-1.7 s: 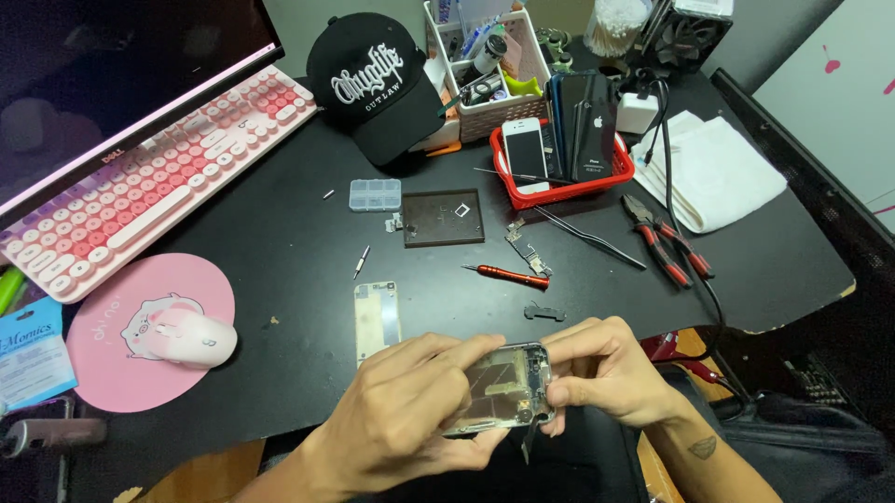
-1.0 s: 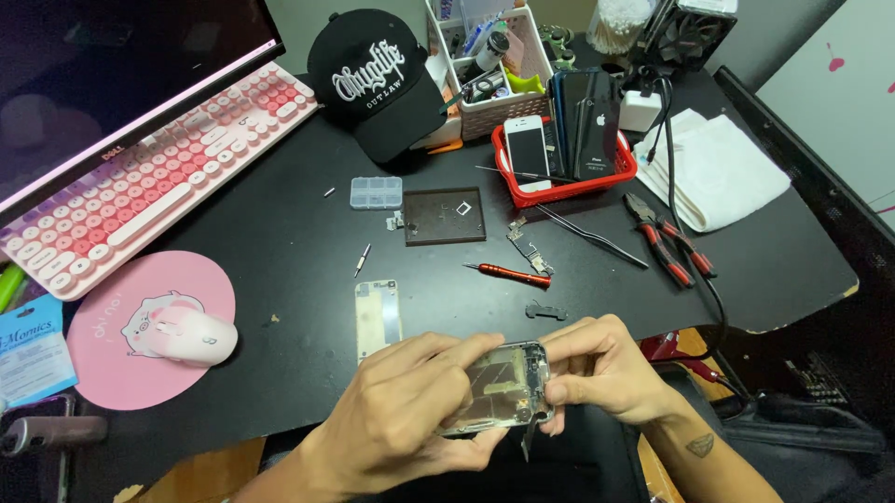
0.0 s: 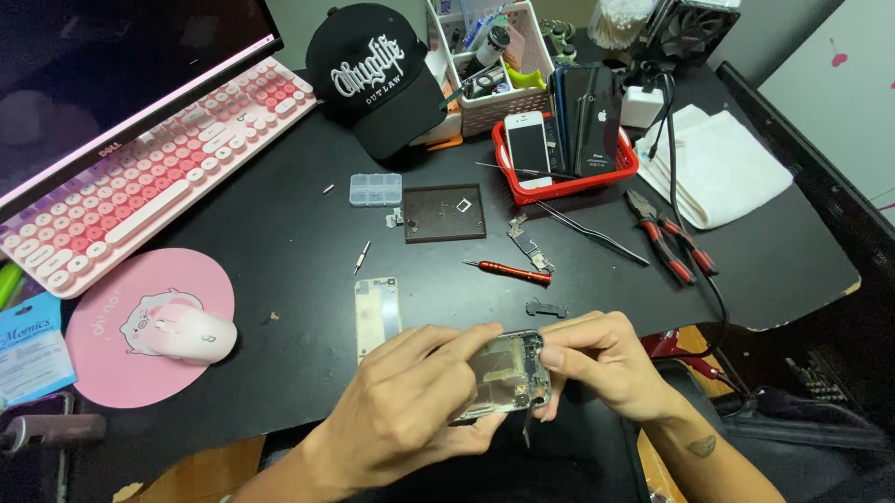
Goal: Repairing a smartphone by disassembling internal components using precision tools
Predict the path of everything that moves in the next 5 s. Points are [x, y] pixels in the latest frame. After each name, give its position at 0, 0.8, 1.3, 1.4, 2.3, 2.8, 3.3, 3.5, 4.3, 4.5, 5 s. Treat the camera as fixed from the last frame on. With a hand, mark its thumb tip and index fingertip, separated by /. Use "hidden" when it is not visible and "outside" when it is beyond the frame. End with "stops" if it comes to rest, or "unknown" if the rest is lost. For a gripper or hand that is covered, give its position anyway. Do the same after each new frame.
opened smartphone chassis: [489, 379] [499, 372] [511, 373] [515, 375] [515, 364] [528, 339] [529, 343] [530, 343] [531, 345] [526, 346] [516, 351]
left hand: [503, 401]/[459, 389] [510, 399]/[492, 408] [532, 402]/[482, 392] [529, 399]/[477, 405] [540, 417]/[498, 348] [506, 392]/[468, 294] [506, 394]/[470, 297] [505, 395]/[469, 297] [511, 401]/[475, 299] [509, 405]/[473, 304] [504, 409]/[465, 304]
right hand: [540, 354]/[533, 384] [542, 334]/[537, 340] [532, 346]/[565, 371] [536, 339]/[571, 369] [556, 333]/[570, 364] [591, 324]/[607, 351] [591, 329]/[605, 352] [591, 326]/[609, 352] [592, 331]/[568, 344] [585, 335]/[555, 341] [570, 338]/[540, 349]

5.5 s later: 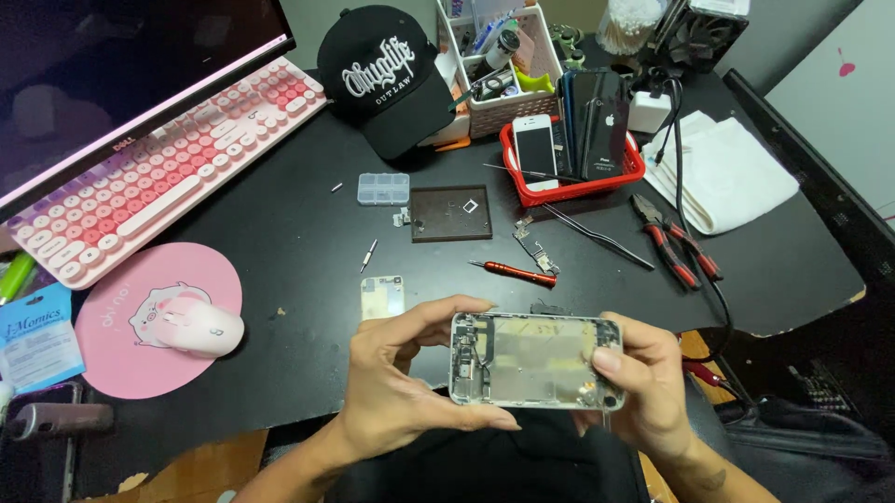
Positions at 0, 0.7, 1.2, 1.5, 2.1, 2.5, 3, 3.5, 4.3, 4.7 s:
opened smartphone chassis: [537, 361] [543, 384] [546, 386] [546, 374] [476, 318] [491, 316] [469, 333] stops
red precision screwdriver: [516, 272] [516, 272] [516, 272] [516, 272] [516, 272] [519, 270] [549, 232] [574, 288] [550, 243] [554, 244]
left hand: [511, 428]/[485, 304] [515, 440]/[490, 326] [514, 443]/[493, 328] [510, 431]/[491, 315] [472, 355]/[472, 297] [513, 351]/[497, 273] [495, 317]/[449, 253] [395, 293]/[362, 292] [421, 315]/[385, 306] [402, 323]/[375, 303]
right hand: [593, 353]/[593, 372] [604, 373]/[611, 396] [610, 380]/[613, 402] [604, 366]/[623, 390] [570, 247]/[565, 256] [525, 279]/[528, 263] [564, 242]/[554, 242] [555, 323]/[574, 302] [528, 256]/[548, 253] [539, 256]/[554, 257]

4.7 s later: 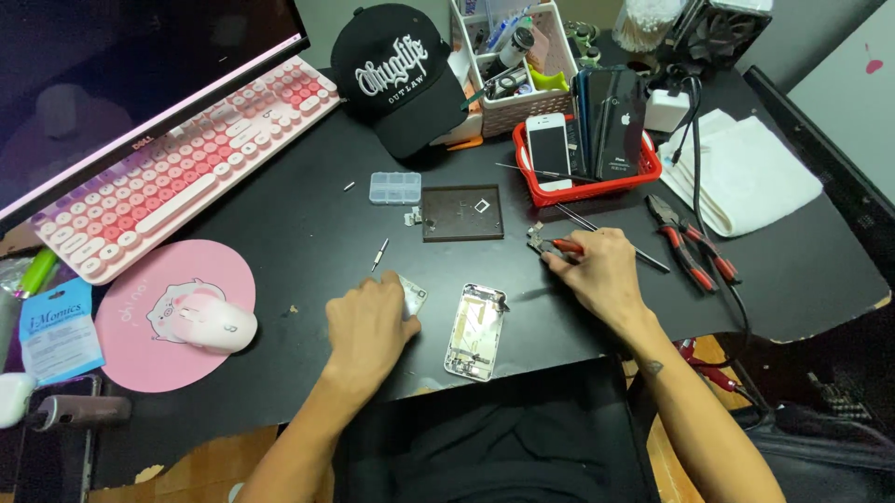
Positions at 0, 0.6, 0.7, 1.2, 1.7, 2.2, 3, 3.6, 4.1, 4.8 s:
opened smartphone chassis: [475, 333] [475, 333] [475, 333] [475, 333] [475, 333] [475, 333] [474, 328] [489, 318] [512, 325] [497, 322]
red precision screwdriver: [566, 246] [407, 221] [388, 220] [369, 212] [438, 184] [570, 235] [570, 283] [526, 298] [578, 321] [544, 326]
white phone back cover: [399, 303] [396, 305] [394, 308] [389, 310] [344, 264] stops
phone logic board: [543, 245] [401, 234] [386, 233] [372, 226] [383, 222] stops
left hand: [412, 323]/[386, 302] [406, 332]/[396, 304] [398, 331]/[395, 307] [397, 340]/[392, 307] [364, 304]/[330, 253] [363, 257]/[330, 247] [456, 394]/[468, 293] [496, 386]/[475, 275] [526, 389]/[476, 273] [508, 344]/[485, 270]
right hand: [550, 258]/[566, 259] [410, 242]/[419, 230] [395, 237]/[402, 226] [377, 229]/[386, 219] [416, 194]/[430, 197] [533, 228]/[540, 249] [565, 284]/[553, 289] [516, 305]/[508, 299] [548, 327]/[549, 323] [530, 348]/[529, 328]

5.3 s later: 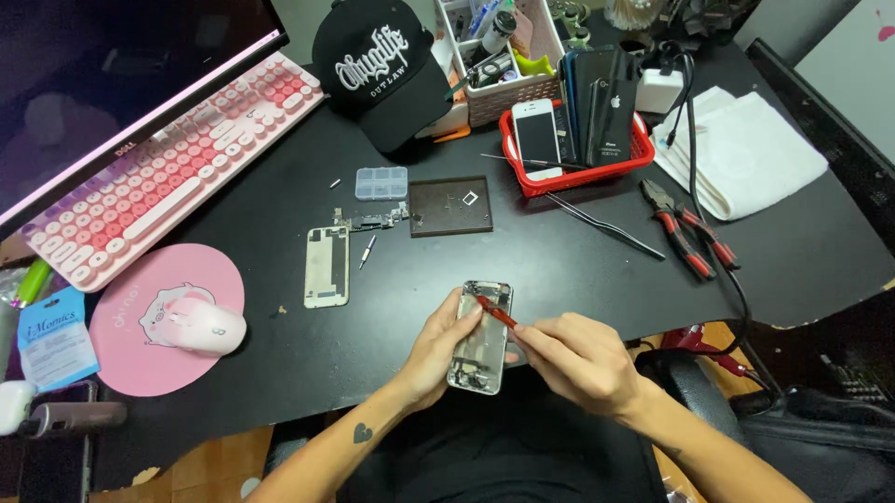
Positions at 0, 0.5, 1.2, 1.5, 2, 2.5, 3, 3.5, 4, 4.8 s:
opened smartphone chassis: [480, 337] [485, 331] [483, 332] [483, 332] [489, 329] [499, 323] [497, 320] [496, 319] [495, 315] [487, 307]
red precision screwdriver: [505, 319] [504, 324] [498, 322] [498, 323] [500, 307] [512, 302] [511, 299] [511, 298] [510, 297] [501, 280]
left hand: [481, 310]/[487, 308] [482, 297]/[492, 294] [474, 295]/[481, 305] [474, 296]/[481, 307] [480, 308]/[485, 288] [495, 315]/[482, 284] [495, 316]/[487, 292] [492, 316]/[486, 296] [492, 313]/[482, 289] [484, 303]/[469, 282]
right hand: [523, 342]/[519, 326] [515, 347]/[516, 331] [515, 341]/[513, 330] [515, 341]/[512, 331] [523, 316]/[512, 306] [528, 294]/[519, 290] [526, 291]/[525, 287] [543, 288]/[538, 273] [532, 272]/[520, 262] [502, 290]/[517, 248]

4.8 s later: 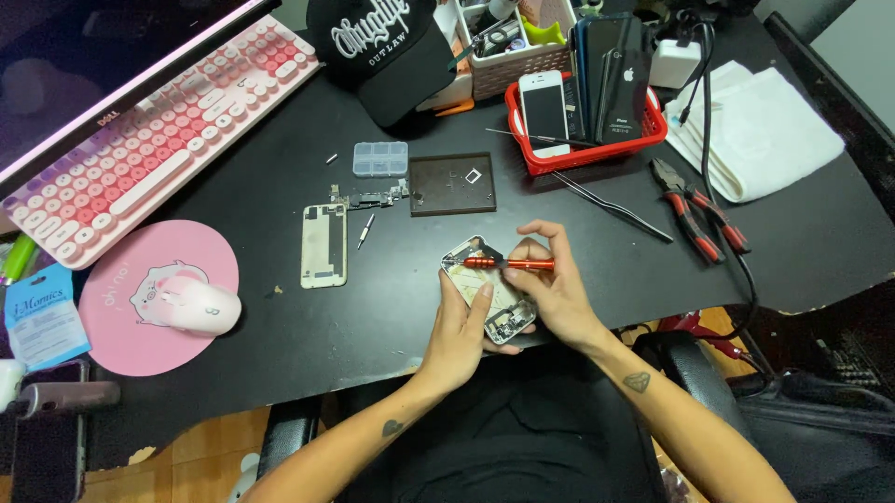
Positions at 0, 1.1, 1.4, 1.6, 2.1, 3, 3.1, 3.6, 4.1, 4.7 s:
right hand: [506, 273]/[521, 230] [527, 253]/[515, 245] [511, 268]/[518, 234] [521, 258]/[511, 247] [524, 253]/[515, 243] [524, 254]/[512, 245] [515, 259]/[516, 240] stops

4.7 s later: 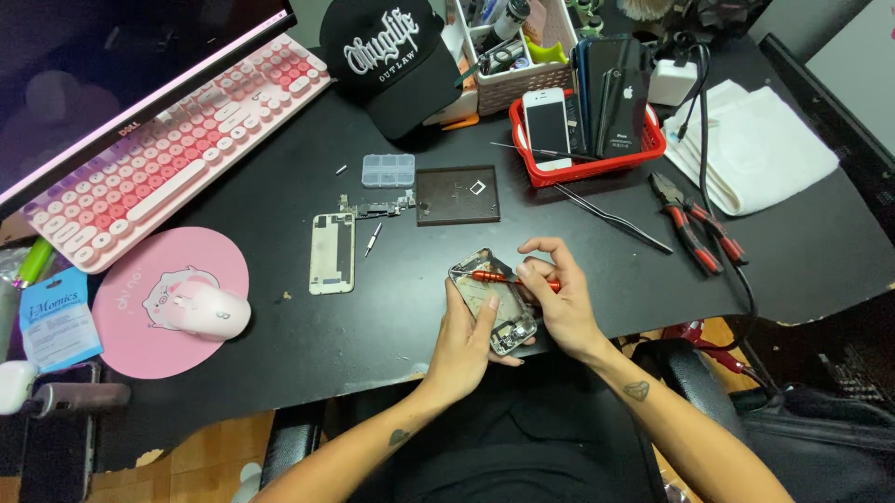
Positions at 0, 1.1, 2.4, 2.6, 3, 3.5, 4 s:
red precision screwdriver: [509, 279] [519, 280] [546, 284] stops
metal tweezers: [613, 219] [613, 219] [594, 215] [537, 258] stops
left hand: [490, 297]/[480, 278] [493, 301]/[481, 279] [506, 303]/[490, 291] [507, 306]/[493, 294] [514, 307]/[504, 293] stops
right hand: [523, 270]/[521, 251] [532, 273]/[520, 257] [606, 221]/[600, 214] [575, 253]/[567, 244] [566, 260]/[561, 256] [565, 257]/[559, 255] [572, 255]/[567, 255]

